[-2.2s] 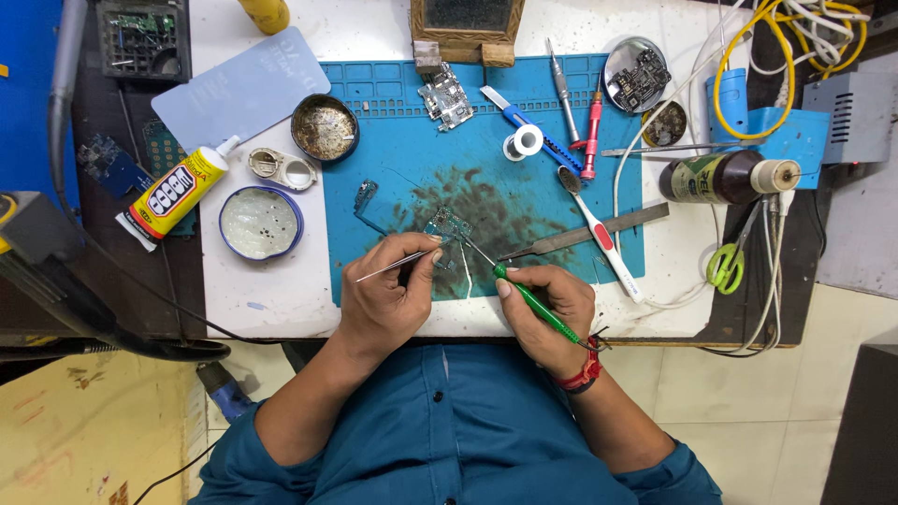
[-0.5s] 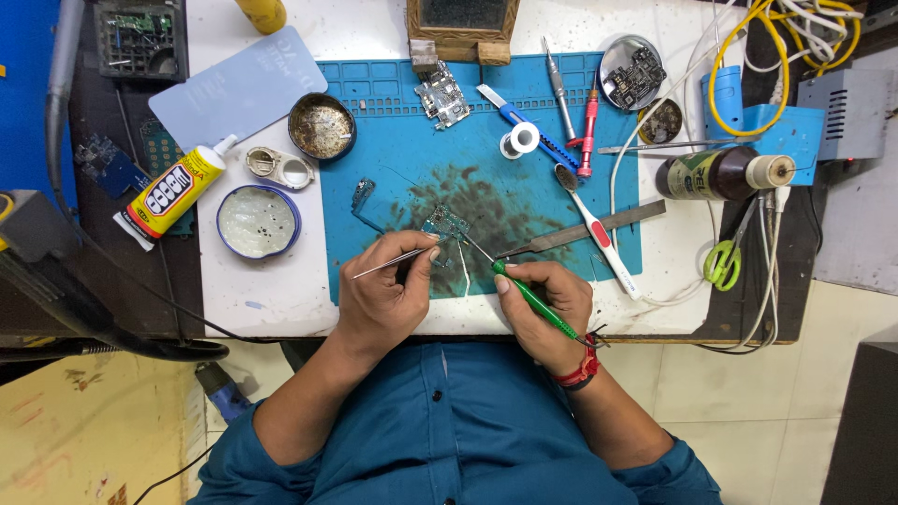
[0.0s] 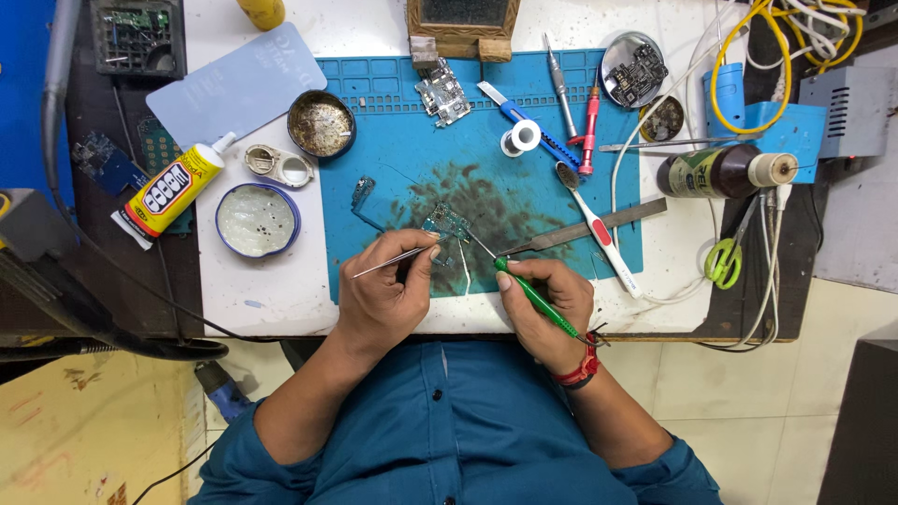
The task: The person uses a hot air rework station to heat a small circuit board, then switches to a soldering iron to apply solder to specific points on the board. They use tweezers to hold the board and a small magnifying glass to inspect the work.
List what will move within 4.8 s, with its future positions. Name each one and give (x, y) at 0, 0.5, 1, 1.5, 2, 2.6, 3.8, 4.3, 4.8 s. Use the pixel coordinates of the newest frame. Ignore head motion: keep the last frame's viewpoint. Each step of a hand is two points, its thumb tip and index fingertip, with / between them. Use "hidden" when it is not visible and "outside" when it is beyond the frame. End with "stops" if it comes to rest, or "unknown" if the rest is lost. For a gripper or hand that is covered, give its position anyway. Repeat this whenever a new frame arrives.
green-handled soldering iron: (526, 288) (535, 286) (531, 285) (530, 286) (529, 284) (529, 285) (530, 288) (531, 290) (502, 301)
metal tweezers: (391, 261) (398, 267) (396, 268) (396, 266) (395, 267) (395, 267) (393, 266) (393, 268) (360, 257)
left hand: (433, 248)/(429, 240) (437, 251)/(433, 243) (437, 251)/(432, 243) (436, 251)/(432, 243) (436, 251)/(431, 245) (436, 251)/(431, 245) (436, 250)/(431, 244) (436, 251)/(431, 245) (411, 247)/(402, 233)
right hand: (506, 278)/(512, 267) (509, 271)/(519, 266) (506, 273)/(515, 270) (505, 272)/(514, 268) (504, 270)/(511, 266) (503, 271)/(511, 265) (504, 274)/(513, 271) (507, 276)/(516, 273) (482, 282)/(478, 260)

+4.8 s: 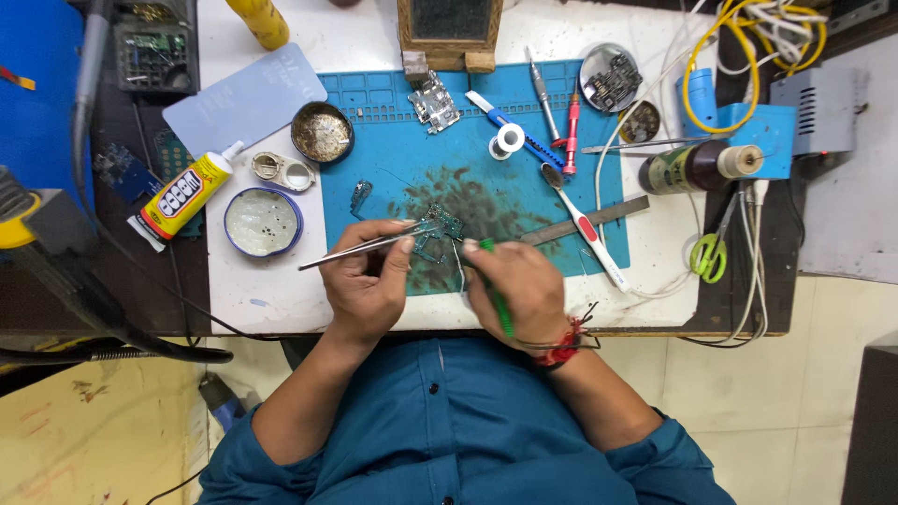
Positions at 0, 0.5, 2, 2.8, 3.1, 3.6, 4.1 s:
green-handled soldering iron: (495, 288) (457, 256) (515, 296) (499, 296) stops
metal tweezers: (362, 248) (330, 274) (358, 256) (366, 259) stops
small teal L-shaped circuit board: (436, 226) (421, 239) (424, 220) stops
left hand: (410, 239)/(401, 226) (370, 266)/(358, 253) (399, 250)/(396, 243) stops
right hand: (477, 272)/(472, 248) (446, 261)/(426, 226) (489, 282)/(487, 267) (472, 284)/(481, 279) stops

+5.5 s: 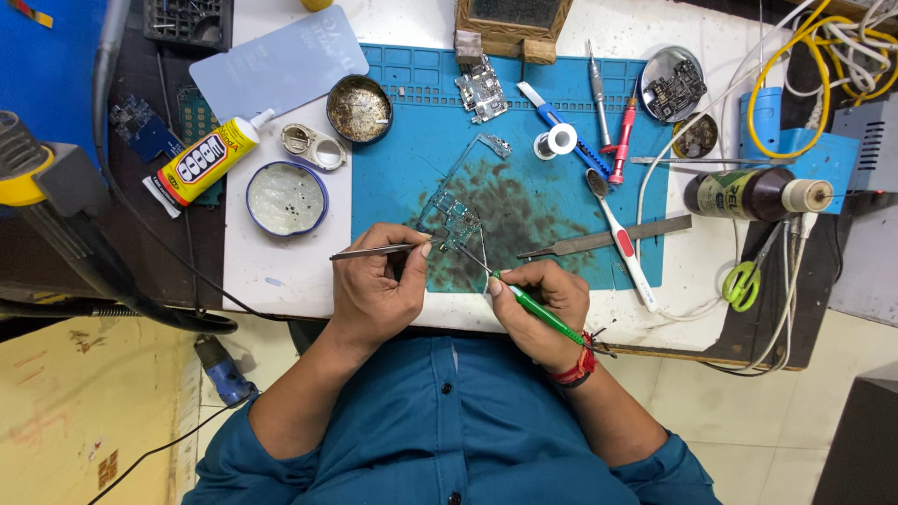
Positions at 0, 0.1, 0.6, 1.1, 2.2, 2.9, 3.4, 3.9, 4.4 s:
green-handled soldering iron: (522, 297) (522, 297) (522, 298) (521, 298) (527, 295) (545, 294) (535, 296) stops
metal tweezers: (382, 250) (382, 250) (382, 251) (383, 252) (394, 254) (394, 258) (402, 256) stops
left hand: (424, 244)/(419, 239) (425, 245)/(420, 240) (425, 246)/(420, 241) (425, 246)/(420, 241) (436, 250)/(429, 244) (439, 248)/(436, 239) stops
right hand: (495, 282)/(507, 280) (496, 283)/(505, 279) (496, 283)/(507, 280) (495, 284)/(506, 281) (500, 280)/(510, 278) (519, 278)/(531, 267) (510, 282)/(518, 274) stops

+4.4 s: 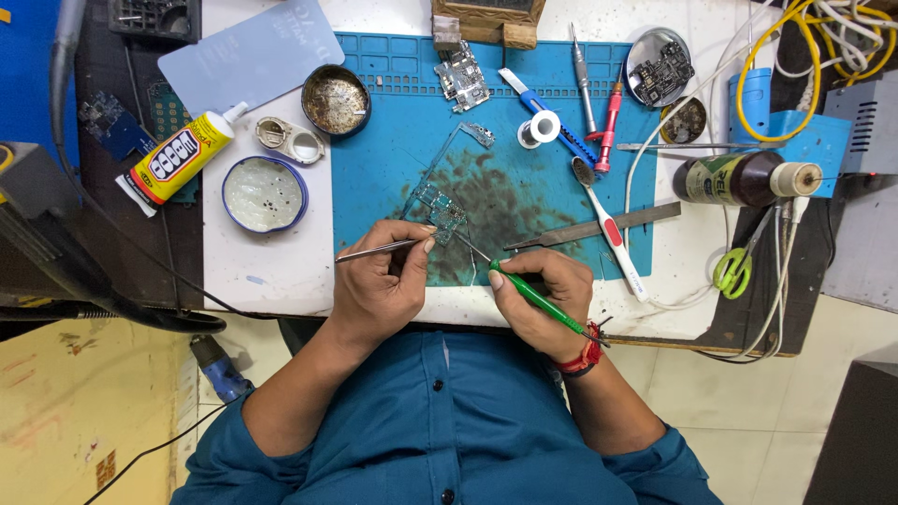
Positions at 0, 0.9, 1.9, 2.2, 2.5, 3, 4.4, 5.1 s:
green-handled soldering iron: (522, 288) (528, 284) (528, 284) (527, 284) (530, 281) (530, 282) (531, 280) (482, 253)
metal tweezers: (383, 248) (384, 247) (384, 247) (385, 247) (385, 248) (385, 249) (366, 248) (329, 249)
left hand: (428, 240)/(424, 234) (428, 239)/(423, 233) (428, 240)/(424, 232) (428, 240)/(426, 232) (428, 240)/(424, 231) (428, 240)/(423, 233) (415, 243)/(409, 231) (372, 242)/(351, 226)
right hand: (497, 272)/(506, 265) (501, 268)/(510, 261) (503, 269)/(510, 261) (504, 270)/(512, 262) (506, 266)/(515, 259) (505, 267)/(512, 259) (498, 268)/(505, 243) (462, 260)/(457, 214)

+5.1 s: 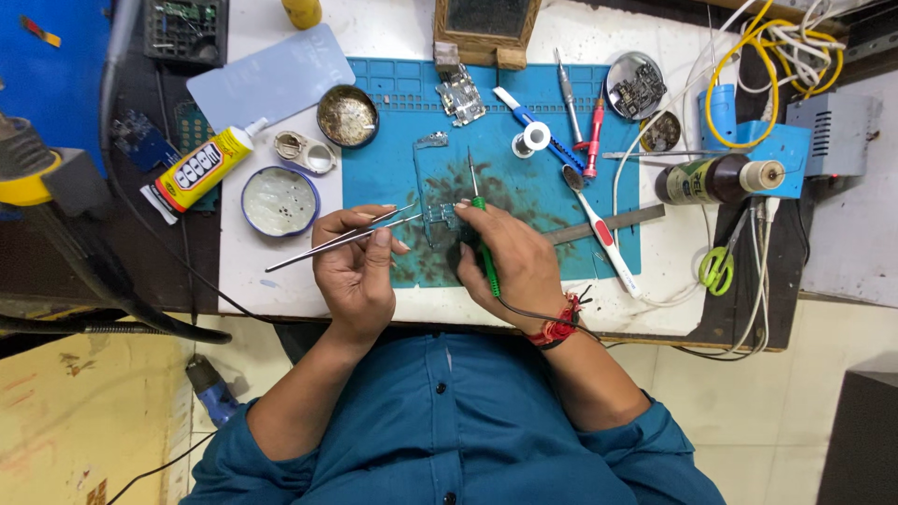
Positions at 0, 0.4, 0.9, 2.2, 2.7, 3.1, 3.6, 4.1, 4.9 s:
green-handled soldering iron: (484, 241) (486, 236) (516, 265) (509, 277) (508, 277) (509, 276) (504, 274) stops
metal tweezers: (345, 240) (359, 231) (384, 237) stops
left hand: (384, 234)/(365, 219) (404, 227)/(399, 209) (424, 225)/(422, 214) stops
right hand: (466, 250)/(461, 205) (481, 232)/(467, 199) (498, 257)/(502, 233) (489, 266)/(494, 254) (490, 266)/(495, 254) (488, 266)/(494, 252) (485, 266)/(489, 251) stops

